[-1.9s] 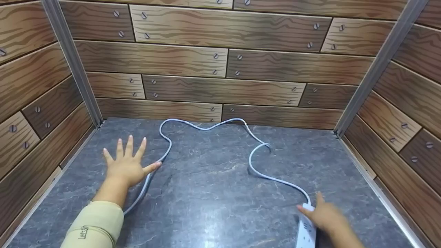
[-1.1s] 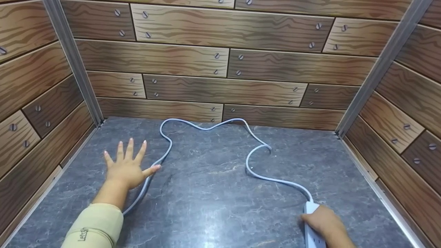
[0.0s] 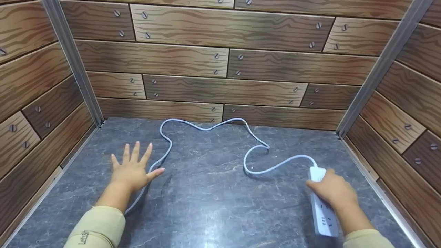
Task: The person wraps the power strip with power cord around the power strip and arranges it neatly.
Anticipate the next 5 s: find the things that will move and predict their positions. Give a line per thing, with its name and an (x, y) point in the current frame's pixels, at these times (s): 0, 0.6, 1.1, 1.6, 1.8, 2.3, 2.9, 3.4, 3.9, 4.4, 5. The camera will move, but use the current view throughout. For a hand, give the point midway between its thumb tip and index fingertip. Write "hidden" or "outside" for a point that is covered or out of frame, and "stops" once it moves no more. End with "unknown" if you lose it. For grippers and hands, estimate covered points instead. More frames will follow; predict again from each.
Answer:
white power strip with cord: (322, 202) (290, 190) (273, 191) (259, 197) (255, 199) (253, 194) (242, 181) (242, 183) (249, 188) (248, 181) (242, 178)
left hand: (167, 159) (201, 163) (239, 170) (251, 172) (250, 174) (246, 169) (243, 166) (247, 173) (246, 171) (240, 168) (226, 154)
right hand: (322, 180) (289, 170) (271, 169) (257, 175) (254, 178) (249, 175) (246, 181) (249, 187) (249, 196) (254, 194) (249, 191)

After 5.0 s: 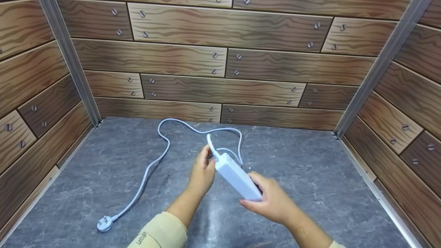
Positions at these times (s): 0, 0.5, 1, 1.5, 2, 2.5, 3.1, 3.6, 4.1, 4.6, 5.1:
white power strip with cord: (239, 178) (247, 167) (288, 147) (292, 139) (280, 140) (273, 162) (260, 186) (256, 197) (251, 193) (254, 168) (272, 142)
left hand: (223, 154) (231, 171) (233, 184) (231, 186) (231, 199) (234, 201) (228, 171) (217, 161) (217, 165) (223, 173) (233, 175)
right hand: (246, 192) (248, 181) (276, 158) (287, 147) (288, 151) (290, 166) (276, 180) (267, 193) (258, 194) (262, 175) (279, 154)

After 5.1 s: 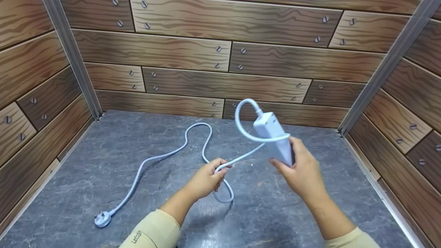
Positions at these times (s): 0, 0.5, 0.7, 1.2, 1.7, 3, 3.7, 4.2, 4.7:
white power strip with cord: (276, 139) (311, 132) (308, 136) (301, 151) (283, 172) (254, 210) (238, 216) (228, 189) (229, 156)
left hand: (235, 172) (222, 178) (221, 179) (221, 173) (233, 167) (215, 147) (216, 159) (228, 169) (245, 176)
right hand: (283, 152) (315, 146) (317, 150) (312, 164) (301, 177) (264, 205) (247, 213) (240, 197) (244, 167)

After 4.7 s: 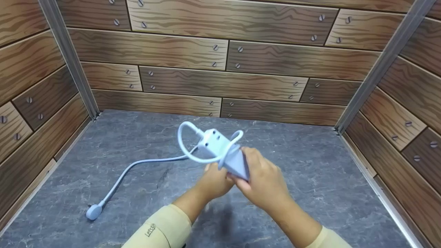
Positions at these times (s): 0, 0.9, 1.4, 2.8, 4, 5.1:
white power strip with cord: (227, 154) (274, 138) (276, 135) (284, 143) (263, 144) (277, 151)
left hand: (242, 174) (235, 176) (214, 162) (182, 177) (229, 178) (228, 177)
right hand: (241, 165) (286, 152) (286, 145) (294, 152) (274, 155) (289, 163)

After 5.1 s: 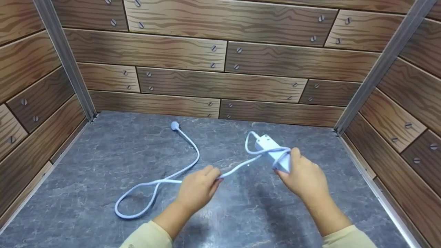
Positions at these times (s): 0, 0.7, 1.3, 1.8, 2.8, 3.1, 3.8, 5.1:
white power strip with cord: (276, 154) (266, 161) (258, 172) (247, 188) (250, 175) (248, 167) (262, 140) (304, 138)
left hand: (227, 180) (234, 176) (242, 164) (238, 154) (237, 157) (233, 164) (224, 175) (172, 159)
right hand: (289, 166) (282, 172) (271, 176) (260, 189) (258, 181) (256, 176) (273, 151) (313, 151)

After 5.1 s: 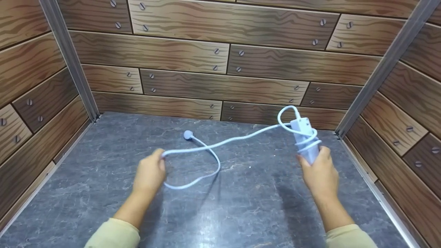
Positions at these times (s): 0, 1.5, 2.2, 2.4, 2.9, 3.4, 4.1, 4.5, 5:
white power strip with cord: (306, 141) (314, 151) (313, 159) (303, 167) (275, 179) (253, 193) (237, 222) (235, 221) (249, 180)
left hand: (174, 160) (195, 185) (215, 214) (225, 217) (228, 172) (217, 125) (189, 114) (184, 124) (199, 153)
right hand: (314, 154) (320, 164) (320, 175) (313, 181) (291, 182) (271, 187) (249, 206) (248, 213) (254, 186)

